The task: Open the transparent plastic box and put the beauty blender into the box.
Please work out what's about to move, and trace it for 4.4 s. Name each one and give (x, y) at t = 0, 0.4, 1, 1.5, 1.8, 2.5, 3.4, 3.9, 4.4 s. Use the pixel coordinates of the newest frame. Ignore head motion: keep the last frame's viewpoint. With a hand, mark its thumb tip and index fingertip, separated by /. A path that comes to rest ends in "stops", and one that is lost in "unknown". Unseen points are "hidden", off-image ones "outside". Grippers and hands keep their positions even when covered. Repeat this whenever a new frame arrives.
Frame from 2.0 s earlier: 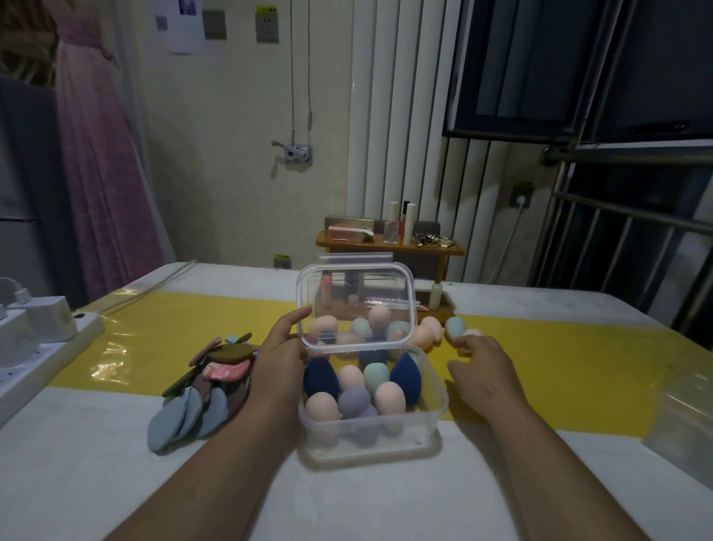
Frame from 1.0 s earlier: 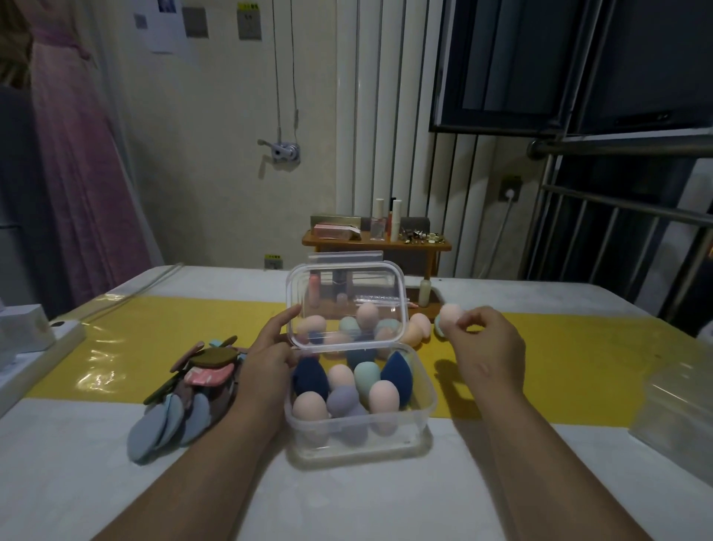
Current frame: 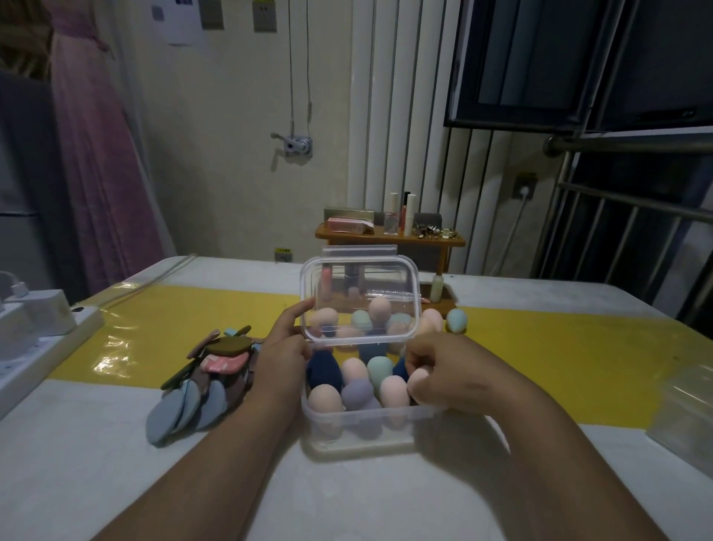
pale pink beauty blender: (419, 384) (415, 395) (413, 398) (412, 397) (416, 395) (409, 383) stops
mint green beauty blender: hidden hidden hidden hidden hidden hidden (441, 313) (355, 369) (347, 378)
left hand: (313, 350)/(324, 300) (311, 352)/(322, 302) (308, 354)/(322, 302) (309, 352)/(321, 302) (309, 353)/(322, 302) (305, 354)/(317, 299) (311, 349)/(318, 297) (326, 374)/(333, 303) (324, 399)/(337, 383)
right hand: (421, 381)/(415, 380) (406, 398)/(405, 393) (407, 390)/(407, 387) (406, 394)/(411, 389) (417, 378)/(405, 375) (421, 365)/(410, 335) (430, 331)/(444, 301) (354, 376)/(355, 347) (350, 387)/(345, 358)

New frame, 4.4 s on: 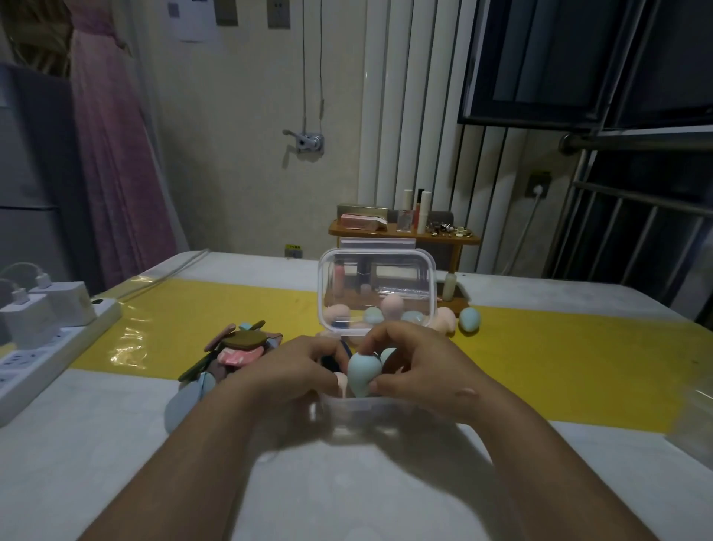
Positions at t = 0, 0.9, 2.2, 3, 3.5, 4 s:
small clear plastic box with hinged lid: (377, 396) (378, 394) (382, 388) (378, 381) stops
mint green beauty blender: (363, 374) (346, 400) (333, 402) stops
peach beauty blender: (436, 326) (436, 326) (436, 326) (450, 342) (464, 319) (378, 356)
left hand: (340, 393)/(352, 378) (342, 375)/(347, 369) (323, 346)/(334, 312) (318, 343)/(328, 308) stops
right hand: (366, 383)/(362, 353) (350, 387)/(350, 385) (466, 315)/(445, 317) (455, 350)/(457, 333) (454, 325)/(470, 306) (375, 353)/(368, 334)

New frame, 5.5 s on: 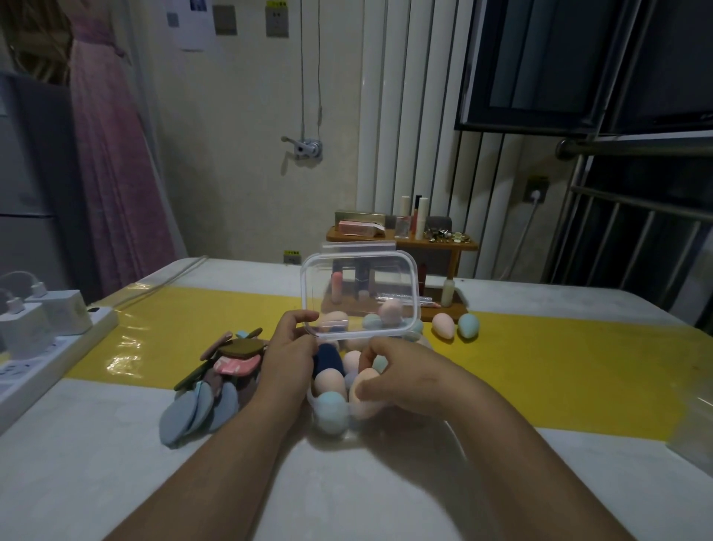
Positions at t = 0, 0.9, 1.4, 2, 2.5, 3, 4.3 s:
peach beauty blender: (365, 393) (362, 406) (361, 407) (362, 400) stops
pink beauty blender: hidden hidden hidden hidden hidden (424, 335) (390, 405)
right hand: (356, 384)/(359, 374) (346, 387)/(359, 386) (346, 383)/(354, 393) (449, 321)/(439, 315) (429, 356)/(421, 344) (415, 333)/(413, 313) (398, 367)/(385, 375)

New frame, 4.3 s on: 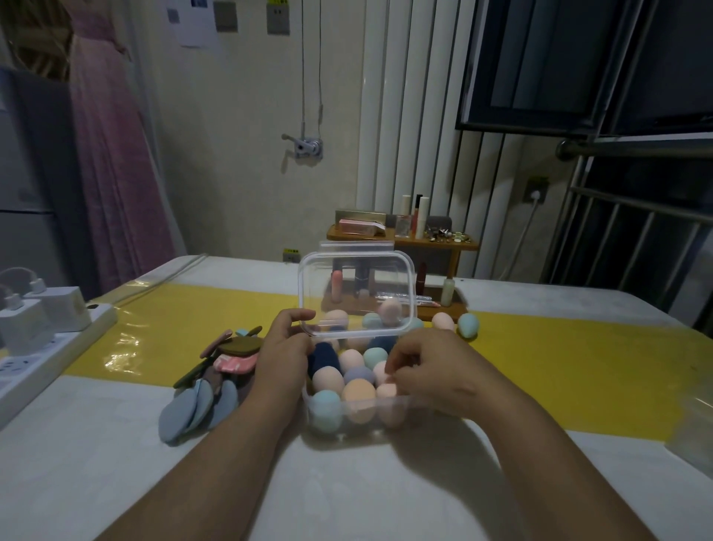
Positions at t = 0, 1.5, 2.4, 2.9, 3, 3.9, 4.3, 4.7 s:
pink beauty blender: (391, 404) (410, 402) stops
pink beauty blender: (443, 323) (440, 326) (427, 361) (423, 368) (424, 369) (420, 381) (426, 402) (428, 399)
left hand: (308, 350)/(320, 315) (313, 347)/(324, 310) (311, 347)/(323, 308) (312, 345)/(324, 310) (311, 345)/(324, 309) (310, 349)/(323, 312) (310, 347)/(323, 312) (316, 348)/(301, 294)
right hand: (399, 366)/(386, 373) (439, 346)/(435, 334) (413, 361)/(425, 364) (407, 357)/(409, 368) (411, 355)/(416, 368) (428, 378)/(414, 371) (424, 379)/(426, 381) (429, 378)/(422, 380)

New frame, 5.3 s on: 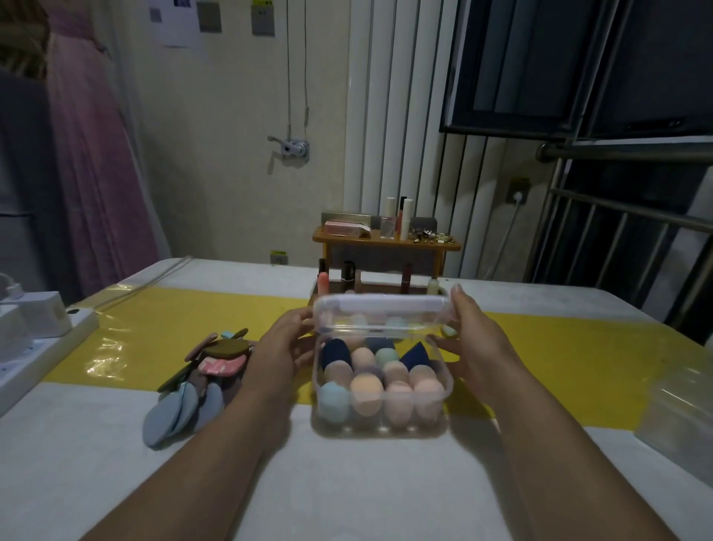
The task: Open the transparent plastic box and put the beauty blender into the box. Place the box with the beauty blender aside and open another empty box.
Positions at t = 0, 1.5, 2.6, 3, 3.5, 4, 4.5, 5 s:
small clear plastic box with hinged lid: (380, 382) (382, 374) (465, 353) (539, 359) (561, 364) (576, 372) stops
empty clear plastic box with hinged lid: hidden hidden outside outside outside outside outside (662, 350)
left hand: (305, 316)/(328, 313) (364, 404)/(348, 337) (431, 324)/(417, 317) (498, 329)/(485, 329) (511, 320)/(494, 350) (589, 303)/(571, 295) outside (620, 310)/(596, 294)
right hand: (446, 286)/(422, 300) (409, 410)/(405, 342) (508, 345)/(511, 331) (602, 364)/(585, 340) (596, 389)/(582, 368) (680, 350)/(664, 317) outside outside

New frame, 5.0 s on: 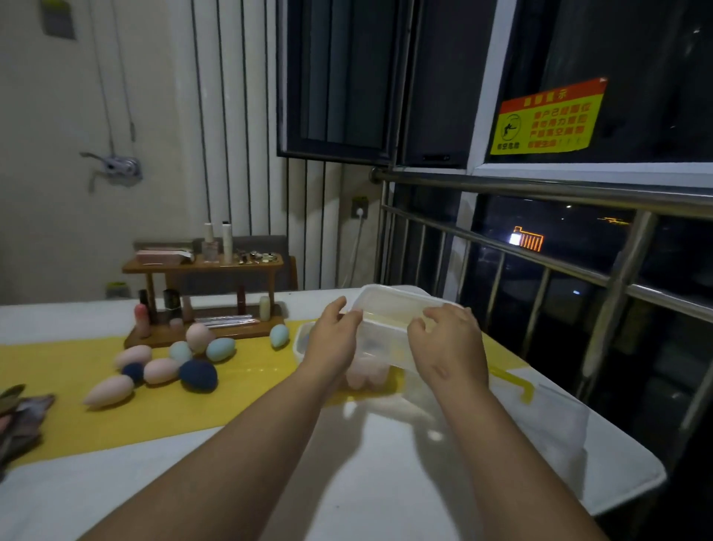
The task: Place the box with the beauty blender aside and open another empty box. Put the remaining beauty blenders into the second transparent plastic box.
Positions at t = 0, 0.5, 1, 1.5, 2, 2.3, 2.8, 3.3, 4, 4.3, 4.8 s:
empty clear plastic box with hinged lid: (399, 329) (259, 343) (158, 429) (164, 431) (177, 398) (171, 395) (187, 407) (206, 412) (244, 424) stops
left hand: (356, 306)/(350, 295) (198, 317)/(207, 316) (90, 397)/(105, 371) (105, 398)/(113, 379) (133, 406)/(133, 364) (112, 372)/(119, 359) (112, 375)/(103, 376) (144, 402)/(159, 366) (180, 377)/(190, 363) (174, 389)/(191, 364) (100, 382)/(101, 369)
right hand: (422, 318)/(427, 310) (277, 330)/(280, 318) (171, 398)/(165, 394) (164, 459)/(160, 395) (185, 383)/(190, 348) (179, 372)/(192, 348) (227, 328)/(222, 333) (256, 330)/(257, 339) (299, 340)/(305, 311) (255, 353)/(248, 338) (229, 377)/(225, 353)

